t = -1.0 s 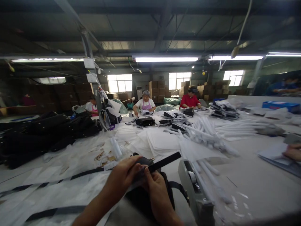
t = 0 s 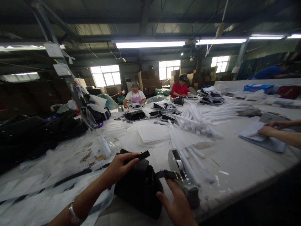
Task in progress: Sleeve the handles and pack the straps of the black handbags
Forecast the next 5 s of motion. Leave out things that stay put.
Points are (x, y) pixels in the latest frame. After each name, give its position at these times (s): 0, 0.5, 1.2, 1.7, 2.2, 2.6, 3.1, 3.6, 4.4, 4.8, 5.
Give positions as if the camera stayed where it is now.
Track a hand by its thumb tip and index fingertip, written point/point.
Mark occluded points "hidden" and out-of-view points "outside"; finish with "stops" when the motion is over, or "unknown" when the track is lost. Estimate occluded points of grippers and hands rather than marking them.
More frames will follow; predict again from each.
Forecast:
black handbag: (139, 185) (136, 182) (133, 169) (139, 173) (138, 183) (137, 182) (134, 188) (135, 193) (137, 194) (136, 194) (137, 190)
long black strap: (132, 161) (114, 158) (101, 173) (121, 174) (132, 176) (144, 175) (141, 179) (142, 186) (142, 190) (143, 191) (146, 185)
translucent white strap sleeve: (103, 201) (83, 211) (73, 216) outside (59, 219) (63, 217) (87, 218) (108, 219) (108, 219) (108, 219) hidden
left hand: (139, 159)/(142, 154) (123, 154)/(126, 150) (115, 162)/(120, 157) (127, 174)/(132, 169) (140, 175)/(146, 166) (145, 179)/(148, 170) (144, 180)/(146, 174) (147, 181)/(139, 191) (143, 187)/(137, 199) (144, 187)/(138, 197) (148, 185)/(144, 187)
right hand: (159, 191)/(160, 175) (154, 170)/(157, 168) (146, 172)/(138, 159) (127, 175)/(123, 175) (160, 172)/(156, 164) (154, 179)/(150, 173) (152, 184)/(150, 179) (148, 189)/(145, 181) (147, 195)/(144, 186) (145, 197)/(144, 187) (150, 192)/(148, 182)

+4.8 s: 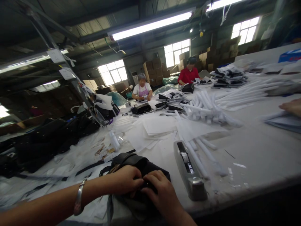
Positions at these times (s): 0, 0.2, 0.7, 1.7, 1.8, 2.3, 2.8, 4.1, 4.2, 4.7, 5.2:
black handbag: (139, 185) (139, 181) (135, 182) (136, 185) (136, 184) (136, 183) (136, 183) (151, 180) (152, 180) (151, 181) (148, 182)
long black strap: (143, 183) (146, 179) (148, 182) (153, 185) (153, 185) (154, 188) (149, 186) (152, 184) (152, 184) (150, 185) (149, 187)
translucent white strap sleeve: (108, 210) hidden hidden hidden hidden hidden hidden (127, 202) (127, 203) (127, 205) hidden
left hand: (144, 180)/(138, 190) (147, 179)/(144, 180) (148, 188)/(151, 180) (148, 190)/(150, 182) (148, 191)/(149, 182) (147, 191)/(148, 182) (148, 194)/(149, 183) (153, 184)/(149, 186) (154, 186)/(152, 185) (152, 187)/(151, 186) (148, 189)/(148, 188)
right hand: (145, 189)/(144, 180) (150, 185)/(149, 175) (153, 188)/(152, 182) (175, 180)/(174, 184) (175, 182)/(173, 185) (179, 189)/(175, 184) (156, 188)/(154, 186) (159, 184)/(160, 184) (158, 185)/(159, 184) (155, 183)/(156, 185) (154, 187)/(155, 185)

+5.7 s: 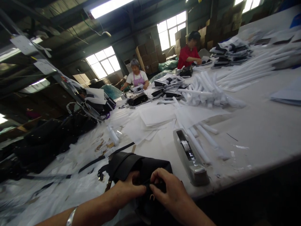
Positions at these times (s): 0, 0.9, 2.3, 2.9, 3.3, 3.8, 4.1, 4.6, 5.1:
black handbag: (140, 181) (135, 180) outside outside outside outside outside outside outside
long black strap: (147, 185) (146, 179) (39, 203) outside outside outside (19, 179) (71, 164) (72, 176)
translucent white strap sleeve: hidden hidden (17, 222) outside (83, 190) outside stops
left hand: (150, 189)/(151, 182) (141, 179)/(144, 164) (40, 211)/(68, 198) outside outside outside (90, 184)/(91, 171) (63, 179)/(69, 168) (68, 183)/(75, 169)
right hand: (155, 188)/(153, 184) (158, 176)/(155, 170) outside/(5, 203) outside (84, 181)/(102, 173) unknown

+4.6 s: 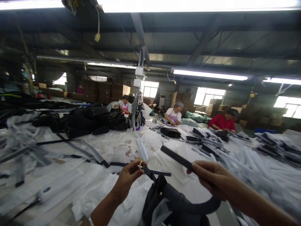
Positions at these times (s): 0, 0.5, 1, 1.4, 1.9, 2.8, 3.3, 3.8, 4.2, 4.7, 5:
black handbag: (172, 206) (180, 214) outside (198, 225) outside (197, 225) (199, 224) (197, 222) (196, 222) (195, 223) (194, 223)
long black strap: (198, 171) (164, 175) (172, 166) (203, 162) (206, 173) (197, 180) (192, 181) (205, 178) (196, 177) (194, 179) (193, 180)
left hand: (144, 170)/(145, 163) (164, 179)/(162, 170) (180, 182)/(178, 176) (185, 185)/(181, 175) (186, 186)/(186, 182) (185, 188)/(179, 184) (188, 186)/(180, 179) (186, 185)/(176, 179) (183, 183)/(176, 182) (183, 186)/(177, 186) (182, 184)/(176, 184)
right hand: (191, 164)/(190, 175) (170, 171)/(169, 184) (174, 167)/(167, 162) (226, 138)/(219, 137) (193, 175)/(187, 176) (199, 175)/(196, 176) (198, 176)/(196, 177) (204, 175)/(197, 175) (199, 176)/(192, 177) (190, 180)/(182, 179) (187, 182)/(181, 180)

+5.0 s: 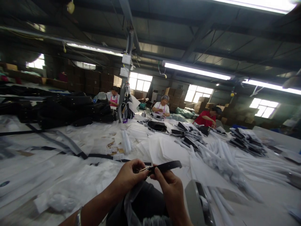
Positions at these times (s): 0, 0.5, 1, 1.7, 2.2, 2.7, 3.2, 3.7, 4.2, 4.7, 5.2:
black handbag: (147, 205) (147, 200) (148, 199) (146, 202) (146, 202) (141, 201) (138, 195) (135, 193) (139, 202) (151, 210) (153, 225)
long black strap: (162, 167) (171, 149) (177, 150) (174, 161) (155, 178) (144, 171) (128, 168) (126, 168) (129, 161) (157, 176) (145, 188)
translucent white strap sleeve: (148, 220) (148, 220) (148, 220) (148, 220) (148, 220) (148, 220) (148, 220) (148, 220) (141, 182) (169, 160) (166, 165)
left hand: (150, 171)/(146, 171) (150, 168)/(146, 168) (149, 170)/(145, 170) (141, 177)/(143, 168) (143, 180)/(144, 167) (137, 171)/(137, 163) (95, 170)/(95, 171) (109, 167)/(112, 161) (129, 153)/(128, 159) (155, 188)/(158, 181) (142, 201)/(146, 189)
right hand: (155, 169)/(152, 167) (162, 154)/(160, 150) (198, 131)/(195, 127) (199, 136)/(194, 146) (151, 169)/(157, 180) (140, 182)/(138, 168) (144, 170)/(142, 165) (142, 165)/(137, 158) (157, 211)/(148, 189) (178, 162)/(177, 151) (140, 209)/(139, 196)

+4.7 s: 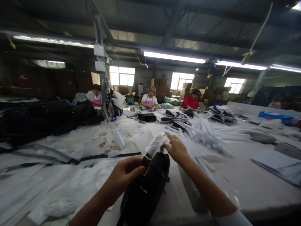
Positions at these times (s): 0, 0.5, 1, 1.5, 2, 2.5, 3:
black handbag: (147, 185) (149, 196) (148, 202) (151, 194) stops
long black strap: (148, 158) (139, 170) (136, 173) (137, 175) (136, 179) stops
left hand: (146, 167)/(149, 161) (137, 180)/(139, 171) (133, 187)/(132, 180) (132, 194)/(131, 188) (134, 193)/(132, 187) (133, 196)/(133, 187) (134, 192)/(135, 185)
right hand: (166, 143)/(165, 134) (137, 187)/(135, 178) (134, 190)/(132, 185) (138, 193)/(132, 184) (139, 194)/(136, 187) stops

